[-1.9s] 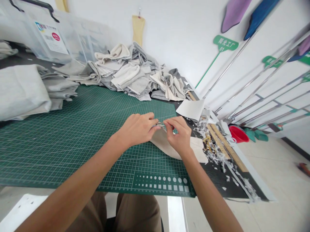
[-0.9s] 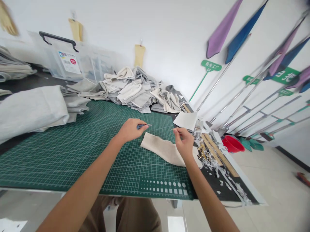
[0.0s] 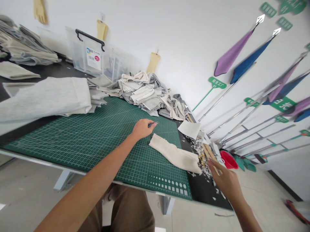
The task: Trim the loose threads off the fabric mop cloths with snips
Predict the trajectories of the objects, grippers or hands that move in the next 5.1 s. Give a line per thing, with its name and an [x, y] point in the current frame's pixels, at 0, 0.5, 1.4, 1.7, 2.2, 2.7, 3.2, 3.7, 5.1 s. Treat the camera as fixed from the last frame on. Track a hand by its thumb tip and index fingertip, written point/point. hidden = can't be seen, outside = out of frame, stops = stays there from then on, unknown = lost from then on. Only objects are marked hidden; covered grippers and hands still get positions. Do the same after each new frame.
small blue thread snips: [153, 124] [153, 124] [160, 131] [163, 135] [166, 136] [167, 137] [159, 131] [152, 124] [155, 125]
left hand: [155, 124]/[154, 124] [156, 125]/[155, 124] [164, 133]/[164, 131] [166, 138]/[166, 134] [168, 139]/[166, 136] [168, 139]/[166, 138] [162, 133]/[162, 131] [155, 124]/[155, 123] [158, 125]/[157, 123]
right hand: [209, 165]/[208, 160] [164, 139]/[164, 137] [174, 134]/[172, 136] [173, 135]/[172, 136] [174, 135]/[173, 137] [175, 136]/[173, 137] [182, 135]/[180, 136] [215, 177]/[214, 177] [168, 139]/[167, 140]

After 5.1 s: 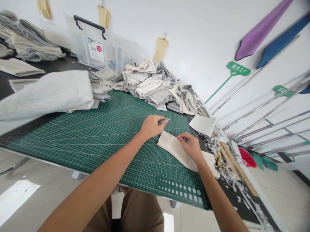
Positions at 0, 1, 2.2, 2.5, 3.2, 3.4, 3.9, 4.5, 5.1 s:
cream fabric mop cloth: [184, 157] [191, 158] [190, 158] [190, 157] [190, 156] [190, 157] [191, 158] [189, 157] [188, 156]
small blue thread snips: [164, 121] [178, 137] [181, 137] [180, 138] [181, 137] [180, 137] [179, 137] [177, 136] [159, 120]
left hand: [167, 121]/[166, 119] [180, 140]/[181, 135] [186, 140]/[181, 141] [185, 140]/[181, 141] [184, 140]/[181, 140] [183, 139]/[179, 140] [182, 140]/[180, 137] [181, 139]/[179, 137] [163, 120]/[163, 121]
right hand: [179, 137]/[177, 138] [186, 136]/[185, 137] [187, 136]/[187, 136] [188, 136]/[186, 136] [189, 135]/[187, 135] [188, 135]/[187, 135] [191, 134]/[189, 135] [192, 134]/[190, 134] [216, 151]/[214, 151]

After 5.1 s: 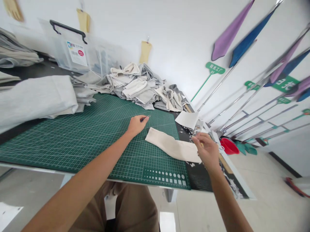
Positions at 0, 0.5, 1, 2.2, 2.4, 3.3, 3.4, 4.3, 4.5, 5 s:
right hand: [192, 138]/[191, 139] [214, 160]/[213, 161] [215, 159]/[214, 157] [153, 132]/[152, 130] [151, 131]/[150, 130] [156, 129]/[154, 130] [158, 127]/[155, 128] [195, 133]/[196, 132] [212, 159]/[211, 159] [215, 163]/[215, 158]

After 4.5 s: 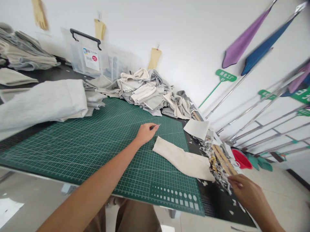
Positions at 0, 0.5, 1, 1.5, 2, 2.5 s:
small blue thread snips: [154, 127] [155, 127] [154, 127] [155, 127] [155, 127] [163, 134]
left hand: [158, 126]/[159, 127] [158, 126]/[159, 127] [158, 127]/[159, 127] [159, 127]/[159, 128] [159, 127]/[159, 127] [167, 136]/[168, 131]
right hand: [230, 179]/[227, 179] [233, 184]/[232, 178] [168, 142]/[168, 140] [165, 141]/[163, 143] [171, 139]/[169, 140] [174, 138]/[172, 139]

